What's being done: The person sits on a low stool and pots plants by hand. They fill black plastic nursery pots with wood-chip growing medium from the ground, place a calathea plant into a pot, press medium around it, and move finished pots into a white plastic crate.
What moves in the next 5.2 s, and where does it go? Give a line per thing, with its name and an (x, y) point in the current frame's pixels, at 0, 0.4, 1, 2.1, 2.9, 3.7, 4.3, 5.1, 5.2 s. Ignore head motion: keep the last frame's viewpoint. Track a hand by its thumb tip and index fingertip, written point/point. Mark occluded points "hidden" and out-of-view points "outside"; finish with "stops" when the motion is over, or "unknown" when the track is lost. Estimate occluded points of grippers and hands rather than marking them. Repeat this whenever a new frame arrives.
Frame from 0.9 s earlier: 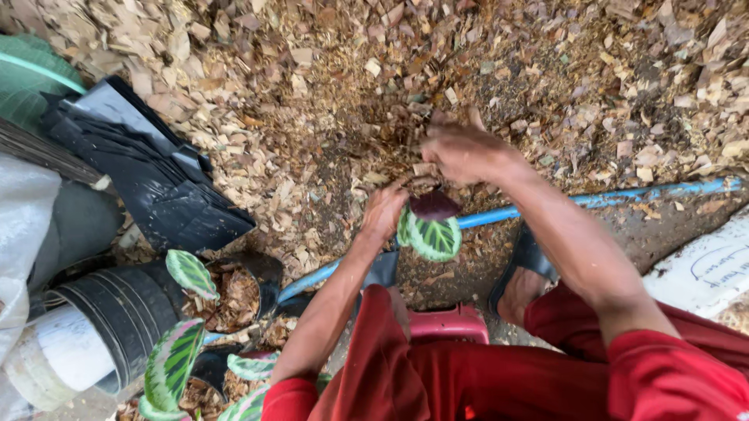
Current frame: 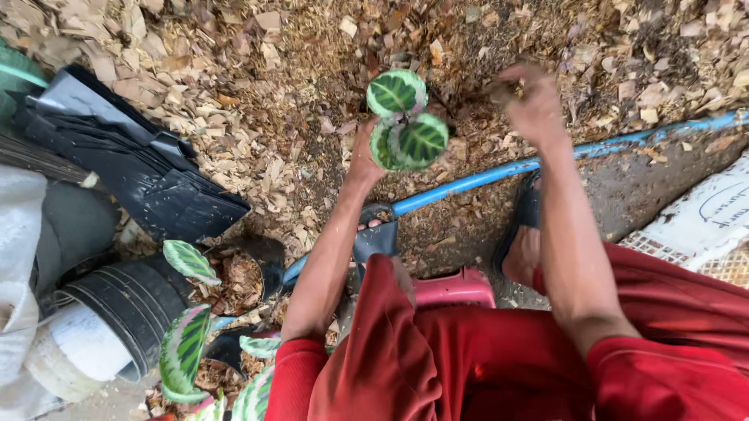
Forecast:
calathea plant with striped green leaves: (405, 122) (395, 110) (400, 68) (394, 128) (414, 121) stops
handful of wood chips: hidden hidden hidden hidden hidden hidden outside (501, 9) (464, 38)
left hand: (417, 156)/(390, 109) (417, 136)/(389, 107) (408, 102)/(398, 87) (391, 146)/(385, 109) (356, 163)/(340, 121) (359, 157)/(349, 128) (365, 165)/(353, 130) (378, 114)/(346, 87) (384, 108)/(350, 79)
right hand: (482, 83)/(484, 80) (466, 133)/(449, 102) (422, 165)/(420, 103) (427, 121)/(420, 110) outside outside outside (483, 55)/outside (467, 77)/(504, 3)

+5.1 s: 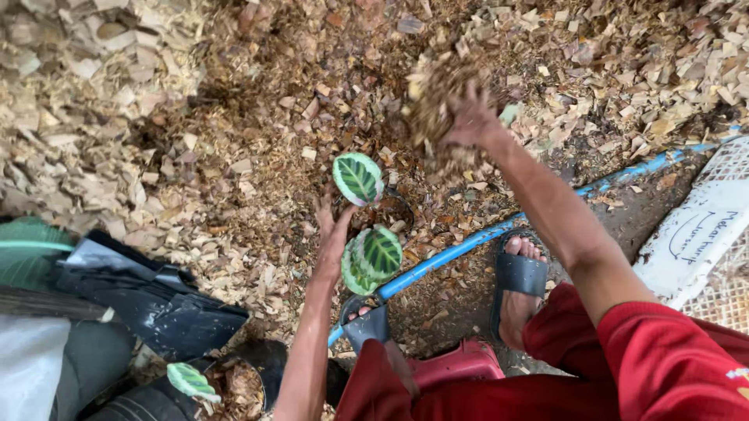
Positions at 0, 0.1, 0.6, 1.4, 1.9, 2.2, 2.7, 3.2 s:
calathea plant with striped green leaves: (366, 225) (366, 225) (381, 264) (381, 272) (363, 227) (357, 234) (371, 219) (353, 191)
handful of wood chips: (442, 103) (418, 129) (393, 165) (381, 191) hidden hidden hidden hidden
left hand: (352, 208)/(325, 188) (356, 202)/(328, 181) (375, 219)/(370, 187) (359, 231)/(384, 201) (375, 222)/(366, 192) (382, 219)/(342, 180) (385, 231)/(369, 188) (407, 188)/(357, 151)
right hand: (437, 140)/(460, 75) (429, 159)/(444, 97) (404, 179)/(419, 134) (383, 199)/(366, 184) (420, 216)/(419, 206) (389, 265)/(390, 236) (428, 217)/(431, 180) (417, 222)/(429, 191)

